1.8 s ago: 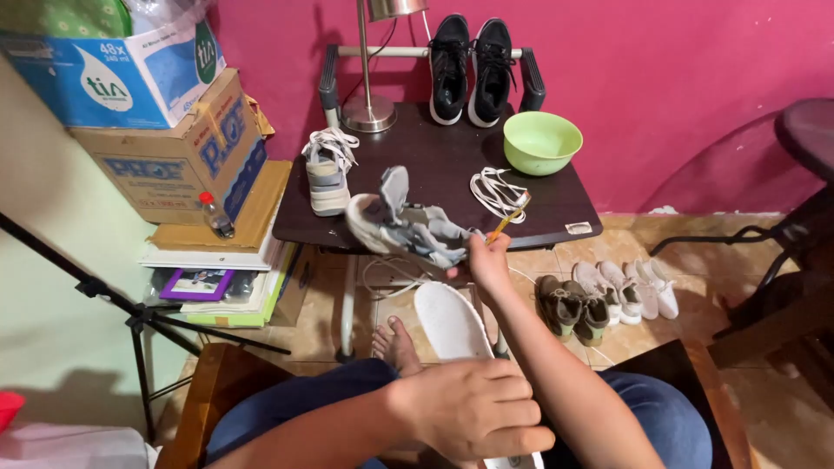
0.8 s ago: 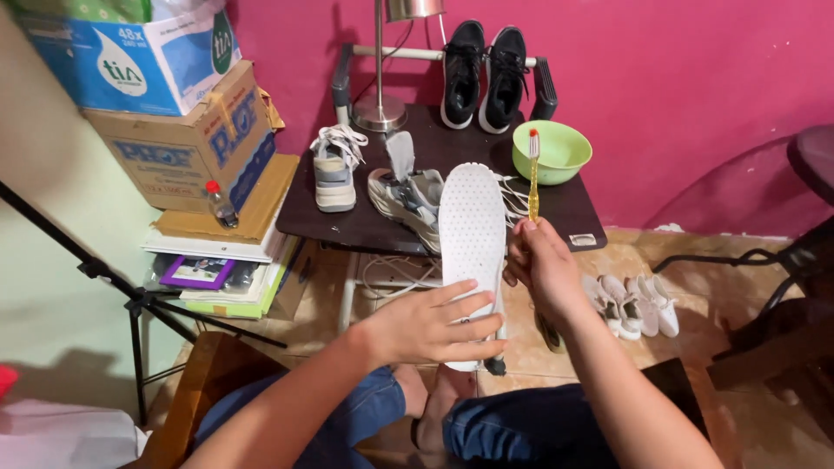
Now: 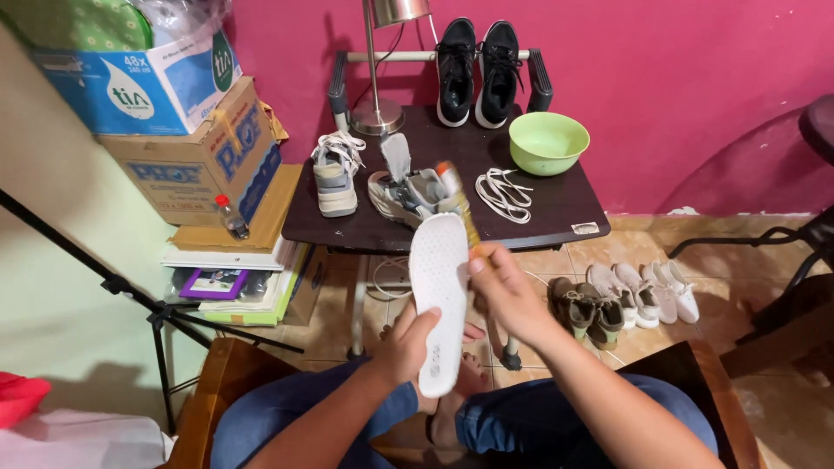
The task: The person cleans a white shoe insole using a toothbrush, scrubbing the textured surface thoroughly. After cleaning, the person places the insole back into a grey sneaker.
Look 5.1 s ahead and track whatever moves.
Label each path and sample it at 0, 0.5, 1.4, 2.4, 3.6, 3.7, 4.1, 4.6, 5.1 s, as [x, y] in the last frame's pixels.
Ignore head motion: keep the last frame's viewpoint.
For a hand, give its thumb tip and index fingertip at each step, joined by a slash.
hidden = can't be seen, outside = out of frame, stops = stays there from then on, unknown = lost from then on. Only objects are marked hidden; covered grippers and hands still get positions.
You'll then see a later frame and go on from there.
white shoe insole: [439, 302] [393, 264] [405, 272] [421, 285] [413, 280] [413, 278] [411, 278] [419, 283] [420, 281]
yellow toothbrush: [464, 215] [453, 281] [500, 236] [459, 262] [479, 259] [491, 233] [523, 242] [458, 254] [472, 227]
left hand: [439, 308]/[448, 295] [357, 252]/[411, 254] [374, 263]/[427, 266] [388, 266]/[443, 296] [375, 263]/[435, 278] [377, 262]/[435, 278] [375, 264]/[435, 276] [384, 272]/[444, 290] [392, 286]/[428, 274]
right hand: [477, 261]/[467, 258] [483, 283]/[471, 282] [510, 250]/[502, 236] [491, 270]/[477, 259] [512, 271]/[503, 261] [519, 254]/[510, 238] [534, 255]/[527, 235] [490, 264]/[479, 253] [500, 254]/[492, 231]

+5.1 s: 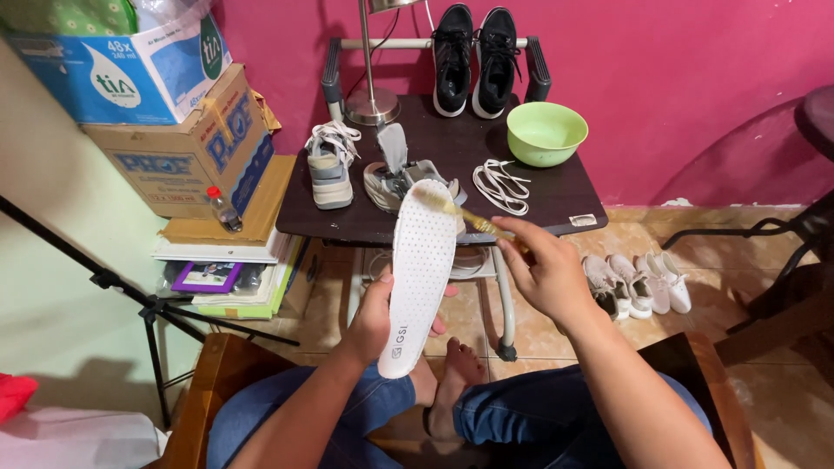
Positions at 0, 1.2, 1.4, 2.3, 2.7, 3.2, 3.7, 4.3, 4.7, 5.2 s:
white shoe insole: [420, 274] [408, 274] [410, 276] [405, 273] [419, 283] [410, 278] [408, 264] [400, 249] [408, 250] [421, 255]
yellow toothbrush: [473, 219] [466, 277] [457, 272] [480, 253] [456, 275] [472, 290] [452, 287] [472, 249] [461, 270] [463, 249]
left hand: [391, 279]/[428, 266] [376, 276]/[408, 259] [377, 277]/[417, 262] [354, 275]/[414, 260] [356, 282]/[423, 263] [363, 267]/[423, 267] [372, 259]/[425, 267] [365, 264]/[419, 269] [373, 269]/[401, 251] [384, 266]/[410, 247]
right hand: [501, 246]/[493, 223] [498, 285]/[483, 275] [484, 279]/[468, 271] [518, 266]/[507, 263] [484, 280]/[474, 273] [506, 294]/[497, 290] [483, 292]/[474, 284] [506, 262]/[500, 247] [497, 282]/[486, 274] [501, 269]/[492, 255]

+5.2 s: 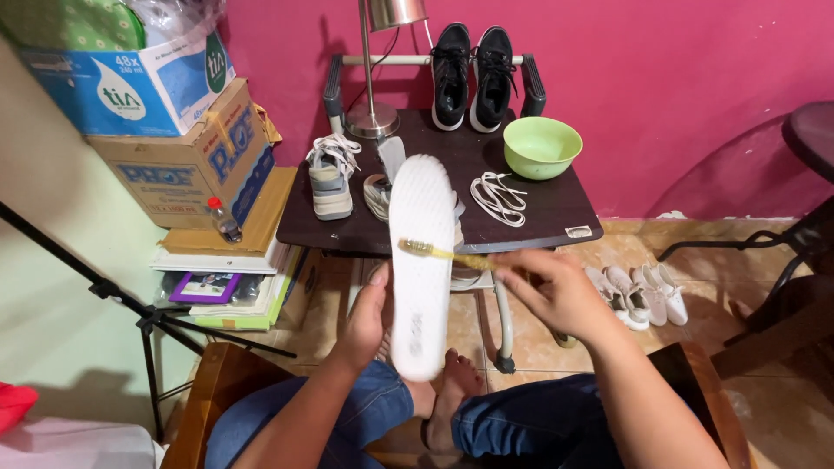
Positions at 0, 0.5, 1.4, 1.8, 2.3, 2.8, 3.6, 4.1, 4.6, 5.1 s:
white shoe insole: [421, 264] [407, 244] [378, 223] [366, 221] [359, 217] [399, 233] [385, 228] [369, 222] [389, 229] [412, 238]
yellow toothbrush: [463, 258] [452, 270] [458, 306] [452, 299] [457, 304] [451, 268] [447, 266] [457, 303] [468, 260] [474, 247]
left hand: [385, 275]/[411, 256] [385, 284]/[406, 261] [359, 270]/[384, 242] [353, 270]/[371, 236] [352, 271]/[363, 232] [374, 278]/[393, 245] [369, 277]/[386, 248] [357, 270]/[375, 238] [365, 273]/[387, 243] [381, 276]/[399, 248]
right hand: [500, 278]/[490, 264] [487, 282]/[475, 268] [493, 306]/[483, 302] [487, 303]/[476, 299] [492, 310]/[480, 305] [484, 283]/[475, 272] [483, 283]/[472, 269] [489, 306]/[481, 305] [509, 278]/[498, 263] [508, 265]/[500, 248]

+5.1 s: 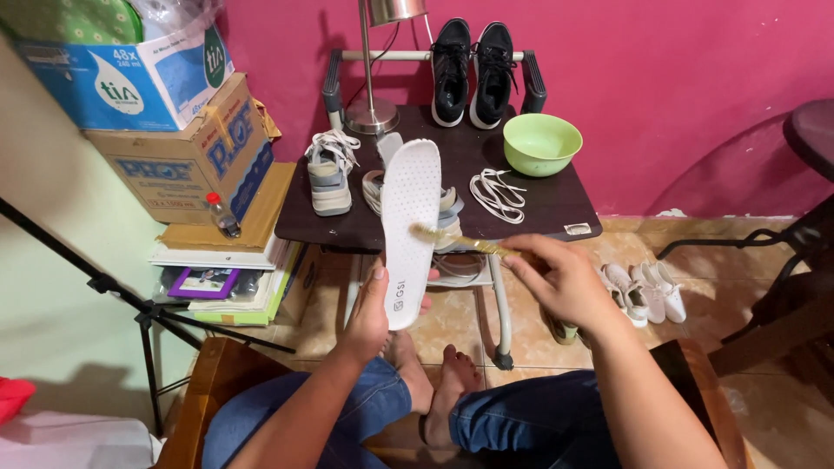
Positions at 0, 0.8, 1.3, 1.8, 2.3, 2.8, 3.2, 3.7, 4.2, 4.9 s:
white shoe insole: [409, 233] [416, 241] [422, 236] [431, 243] [429, 246] [433, 247] [426, 244] [409, 249] [397, 250] [403, 246]
yellow toothbrush: [472, 242] [460, 264] [455, 269] [488, 218] [482, 231] [496, 221] [475, 260] [477, 254] [462, 272] [463, 297]
left hand: [379, 271]/[397, 243] [429, 302]/[394, 269] [423, 291]/[402, 255] [424, 300]/[407, 272] [426, 301]/[411, 272] [424, 301]/[412, 269] [420, 301]/[405, 264] [399, 291]/[392, 248] [368, 286]/[375, 243] [374, 281]/[376, 238]
right hand: [505, 260]/[497, 243] [498, 270]/[488, 261] [487, 274]/[480, 260] [523, 247]/[517, 233] [512, 253]/[507, 240] [521, 253]/[517, 239] [513, 273]/[503, 263] [513, 265]/[504, 248] [496, 279]/[486, 268] [495, 299]/[484, 295]

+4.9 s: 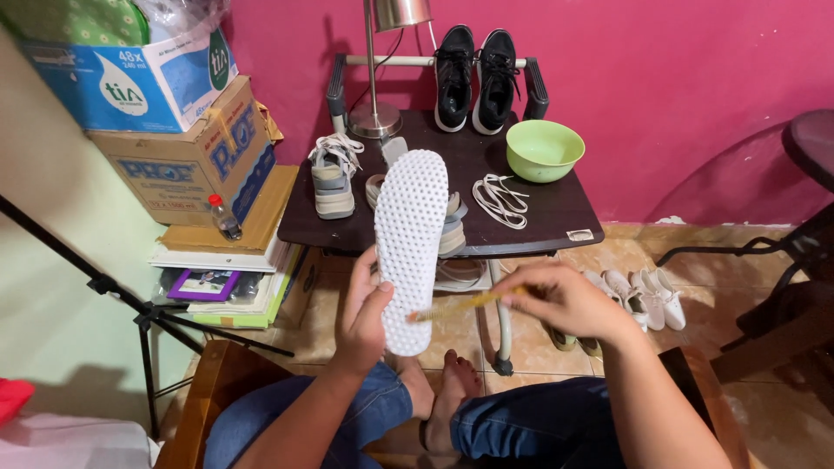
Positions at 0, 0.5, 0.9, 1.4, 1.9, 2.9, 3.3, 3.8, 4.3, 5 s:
white shoe insole: [409, 250] [432, 254] [428, 258] [430, 262] [429, 262] [405, 253] [382, 243] [384, 244] [384, 243] [378, 241]
yellow toothbrush: [469, 302] [471, 278] [471, 256] [470, 270] [468, 274] [462, 309] [468, 304] [470, 297] [478, 269] [474, 282]
left hand: [380, 285]/[382, 242] [416, 290]/[409, 246] [427, 306]/[407, 254] [423, 308]/[409, 257] [421, 311]/[398, 244] [384, 271]/[392, 263] [366, 265]/[368, 258] [369, 264]/[373, 258] [369, 264]/[371, 256] [363, 268]/[366, 257]
right hand: [501, 304]/[491, 301] [501, 284]/[495, 274] [511, 269]/[507, 260] [513, 284]/[502, 272] [502, 287]/[497, 281] [496, 310]/[490, 306] [491, 304]/[485, 297] [503, 298]/[495, 293] [514, 282]/[505, 272] [509, 294]/[504, 288]

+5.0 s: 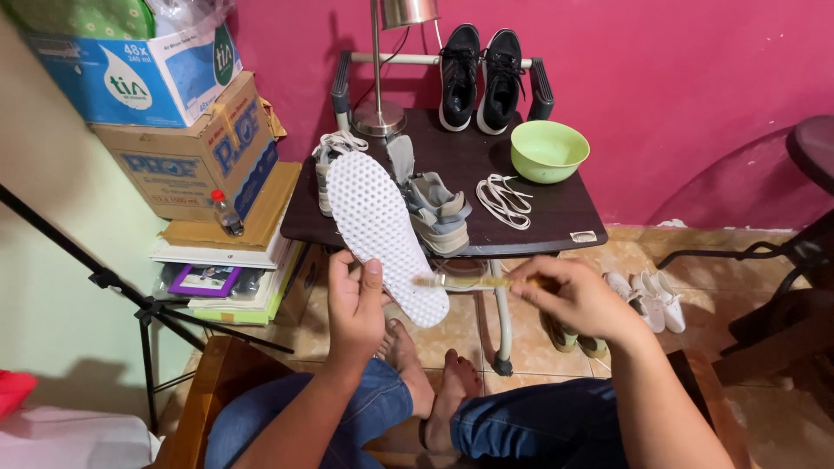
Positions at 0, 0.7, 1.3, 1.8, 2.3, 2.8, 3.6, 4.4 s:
yellow toothbrush: [480, 281] [480, 293] [485, 285] [481, 292] [482, 296] [493, 328] [512, 302] [508, 295]
right hand: [514, 294]/[509, 287] [513, 298]/[508, 296] [520, 294]/[511, 292] [514, 295]/[504, 290] [511, 301]/[504, 295] [526, 324]/[519, 324] [550, 310]/[544, 311] [542, 306]/[535, 299]

